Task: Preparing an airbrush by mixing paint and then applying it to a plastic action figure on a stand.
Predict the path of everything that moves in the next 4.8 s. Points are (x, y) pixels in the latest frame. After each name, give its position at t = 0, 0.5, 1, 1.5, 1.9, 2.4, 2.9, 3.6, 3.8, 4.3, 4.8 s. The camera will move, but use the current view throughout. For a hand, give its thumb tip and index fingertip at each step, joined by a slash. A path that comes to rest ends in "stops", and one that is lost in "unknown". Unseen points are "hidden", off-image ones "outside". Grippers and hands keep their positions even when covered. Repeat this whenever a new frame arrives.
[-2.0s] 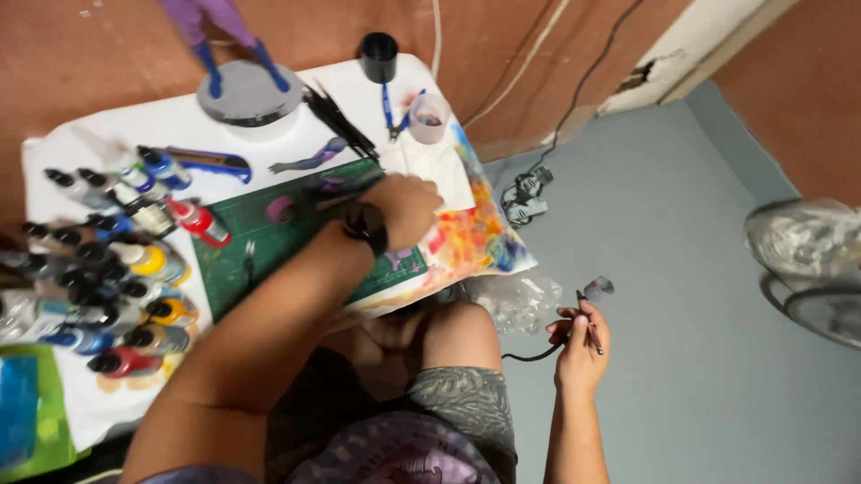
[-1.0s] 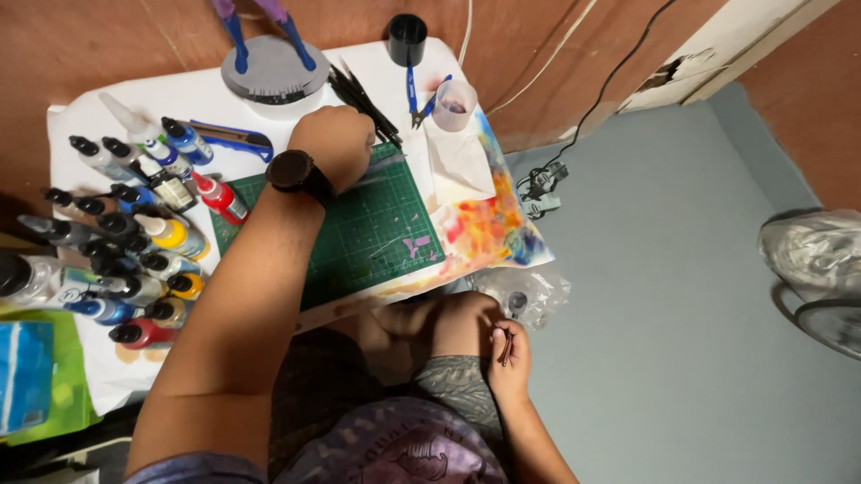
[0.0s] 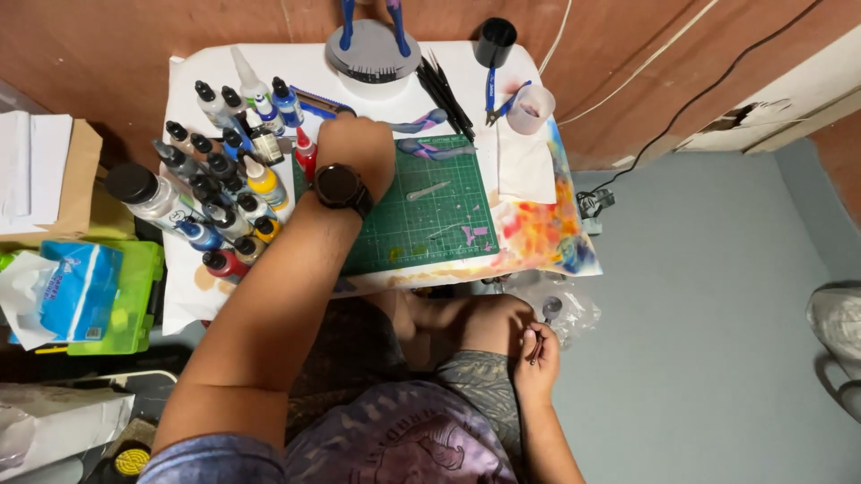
airbrush with red handle: (542, 336) (542, 338) (546, 341) (544, 340) (544, 337) (548, 335) (490, 348) (399, 344) (404, 333) (387, 341) (387, 345)
clear labeled bottle: (153, 199) (153, 199) (153, 199) (153, 199) (153, 199) (153, 199) (153, 199) (153, 199) (153, 199) (147, 217) (97, 215)
black bottle cap: (131, 183) (131, 183) (131, 183) (131, 183) (131, 183) (131, 183) (131, 183) (131, 183) (131, 183) (120, 192) (65, 165)
purple tape roll: (418, 156) (470, 147) (527, 138) (462, 127) (412, 119) (353, 110) stops
left hand: (374, 149)/(376, 157) (416, 163)/(412, 139) (533, 153)/(533, 135) (454, 159)/(469, 145) (377, 130)/(383, 108) (451, 210)/(448, 216) (450, 384)/(462, 352) (410, 347)/(411, 340) (413, 336)/(417, 339) (406, 328)/(403, 325) (401, 333)/(402, 324)
right hand: (531, 335)/(532, 327) (534, 333)/(535, 327) (534, 337)/(535, 330) (533, 335)/(533, 328) (533, 336)/(533, 329) (537, 335)/(536, 329) (467, 373)/(478, 336) (388, 399)/(397, 350) (367, 406)/(368, 366) (111, 236)/(101, 173) (11, 196)/(70, 168)

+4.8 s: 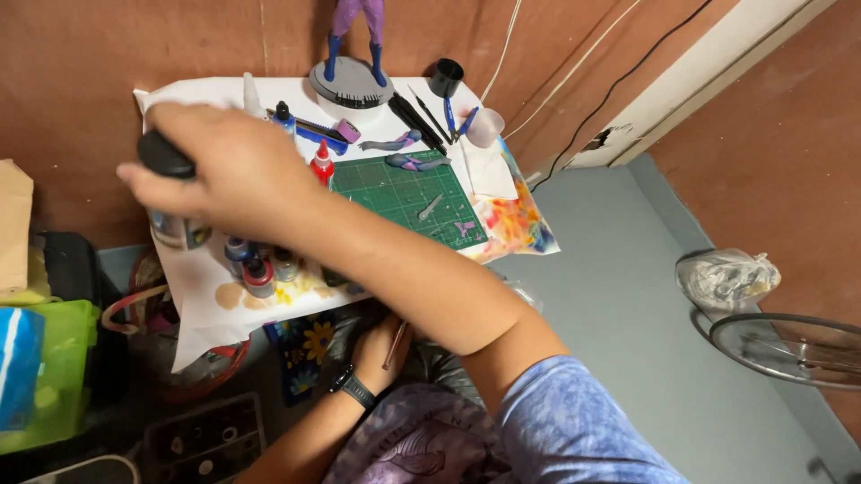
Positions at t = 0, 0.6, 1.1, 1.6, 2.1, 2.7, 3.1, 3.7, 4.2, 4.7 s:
airbrush with red handle: (396, 344) (396, 328) (394, 329) (390, 327) (391, 328) (390, 331) (391, 328) (393, 330) (478, 332) (549, 214)
clear labeled bottle: (175, 208) (495, 113) (504, 167) (505, 163) (520, 160) (484, 138) (476, 123) stops
black bottle cap: (164, 153) (526, 75) (524, 140) (519, 139) (539, 136) (494, 113) (485, 101) stops
left hand: (409, 330)/(406, 322) (405, 330)/(407, 330) (403, 330)/(404, 327) (400, 330)/(398, 331) (401, 331)/(398, 330) (401, 332)/(394, 335) (402, 330)/(397, 334) (405, 332)/(405, 332) (471, 331)/(465, 330) (427, 363)/(423, 343)
right hand: (130, 178)/(170, 156) (501, 81)/(524, 80) (509, 149)/(515, 131) (490, 182)/(501, 154) (504, 179)/(513, 159) (466, 157)/(480, 136) (456, 140)/(478, 127) (500, 223)/(493, 219) (478, 356)/(485, 322) (538, 216)/(540, 202)

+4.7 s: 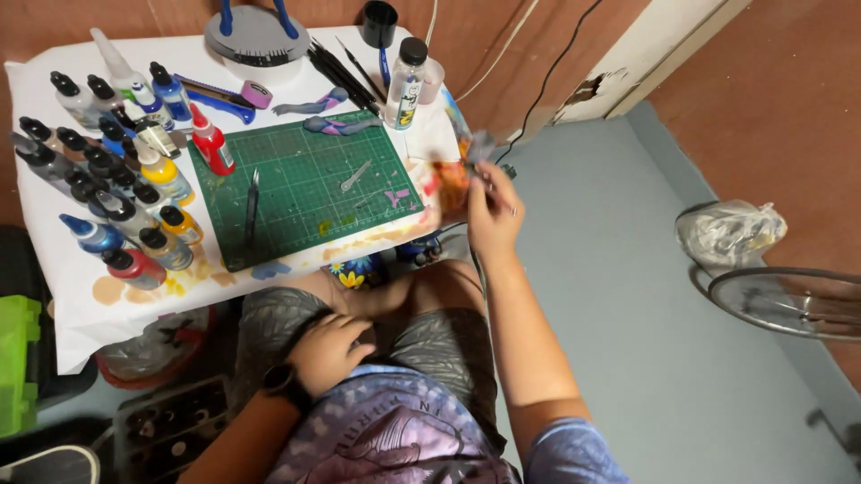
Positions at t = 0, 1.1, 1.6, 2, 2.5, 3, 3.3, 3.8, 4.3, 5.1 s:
airbrush with red handle: (487, 179) (473, 139) (476, 140) (475, 141) (476, 142) (476, 141) (475, 143) (476, 144) (475, 143) (482, 122)
small clear plastic pipette: (355, 176) (355, 176) (355, 176) (355, 176) (355, 176) (355, 176) (355, 176) (355, 176) (363, 156) (379, 119)
left hand: (370, 346)/(368, 324) (323, 355)/(320, 337) (323, 355)/(320, 337) (323, 353)/(320, 337) (323, 355)/(320, 337) (323, 354)/(321, 336) (322, 353)/(321, 337) (323, 352)/(320, 338) (376, 195)/(367, 185) (361, 131)/(370, 123)
right hand: (475, 182)/(477, 167) (469, 138)/(471, 136) (470, 137)/(471, 131) (470, 138)/(473, 136) (470, 138)/(471, 137) (469, 138)/(469, 133) (469, 138)/(470, 136) (469, 138)/(471, 138) (470, 141)/(475, 136) (469, 115)/(464, 112)

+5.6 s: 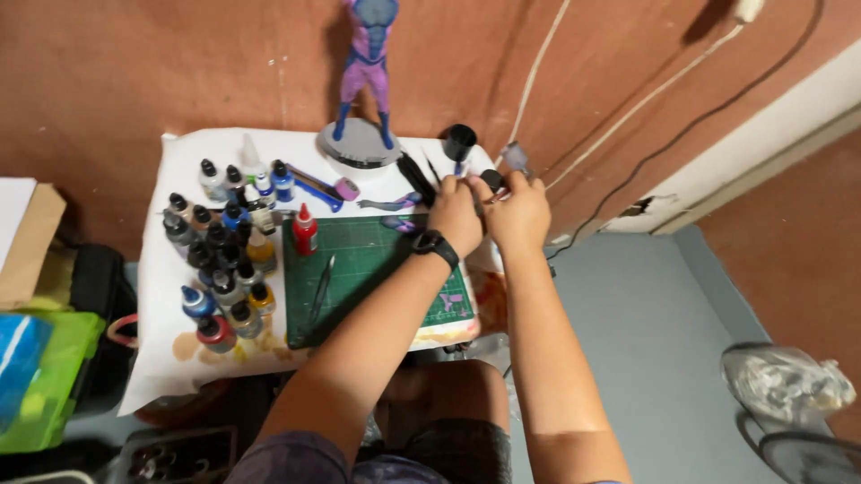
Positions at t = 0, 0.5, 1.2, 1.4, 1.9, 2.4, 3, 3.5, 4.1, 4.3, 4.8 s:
airbrush with red handle: (515, 172) (510, 166) (504, 160) (511, 156) (509, 158) (554, 182) (512, 266) (558, 281) (575, 293) (579, 294) (567, 303)
black bottle cap: (491, 179) (492, 181) (492, 180) (493, 181) (491, 180) (533, 192) (495, 267) stops
small clear plastic pipette: hidden hidden hidden hidden hidden hidden (445, 162) (486, 164) (486, 174) (487, 174) (494, 166)
left hand: (470, 209)/(471, 187) (476, 209)/(471, 191) (488, 214)/(474, 193) (486, 214)/(472, 193) (486, 213)/(474, 190) (495, 219)/(474, 191) (434, 185)/(445, 170) (487, 155)/(487, 146) (490, 167)/(481, 166) (491, 164)/(478, 167) (500, 158)/(483, 151)
right hand: (475, 181)/(504, 183) (478, 186)/(499, 184) (481, 191)/(493, 174) (479, 188)/(499, 175) (479, 189)/(499, 176) (519, 200)/(537, 190) (487, 273)/(504, 257) (542, 275)/(547, 268) (559, 284)/(564, 277) (562, 285)/(566, 278) (554, 294)/(552, 289)

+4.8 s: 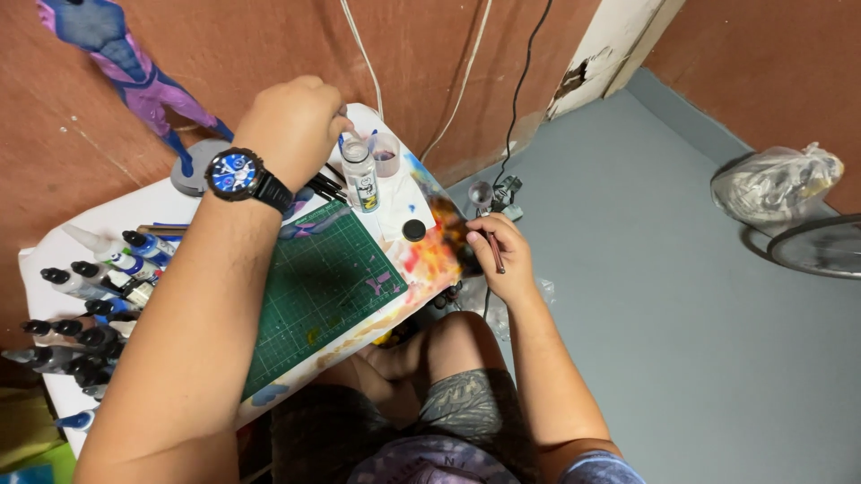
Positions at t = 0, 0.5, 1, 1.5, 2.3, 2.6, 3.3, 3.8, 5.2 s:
airbrush with red handle: (488, 235) (475, 243) (471, 244) (472, 244) (476, 207) (465, 204) (446, 193) stops
small clear plastic pipette: (348, 132) hidden hidden hidden (315, 157) (357, 211) (377, 232) stops
left hand: (345, 122)/(326, 123) (454, 175)/(440, 174) (439, 195)/(440, 191) (439, 185)/(435, 184) (313, 159)/(306, 153) (355, 210)/(349, 203) (367, 239)/(370, 235) stops
right hand: (471, 233)/(469, 228) (456, 238)/(457, 231) (451, 238)/(449, 233) (453, 236)/(449, 232) (465, 208)/(463, 203) (457, 205)/(457, 201) (437, 196)/(434, 187) stops

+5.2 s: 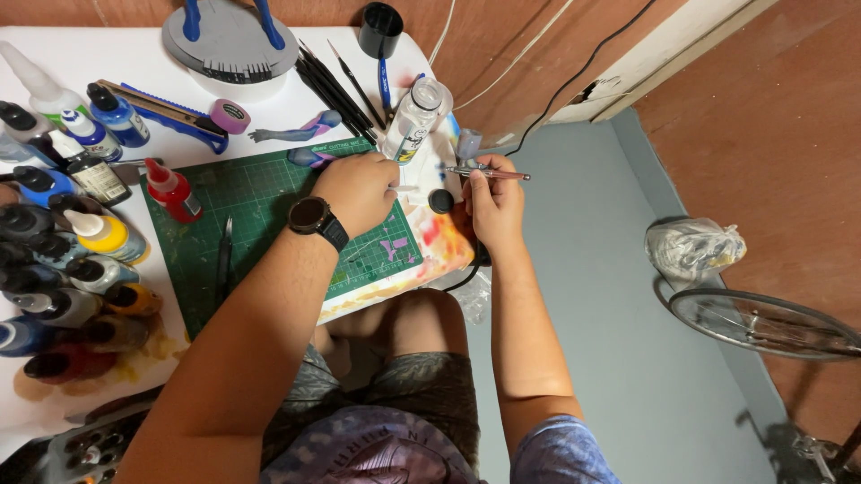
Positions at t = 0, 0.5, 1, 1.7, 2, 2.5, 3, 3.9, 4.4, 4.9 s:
airbrush with red handle: (486, 172) (492, 176) (496, 173) (497, 171) (496, 169) (493, 168) (496, 172) (492, 186) (484, 185) (494, 252)
right hand: (477, 172)/(477, 164) (483, 176)/(484, 167) (486, 173)/(486, 164) (486, 170)/(487, 162) (487, 168)/(489, 159) (483, 167)/(485, 158) (486, 171)/(487, 163) (483, 186)/(484, 173) (476, 185)/(478, 173) (474, 238)/(468, 238)

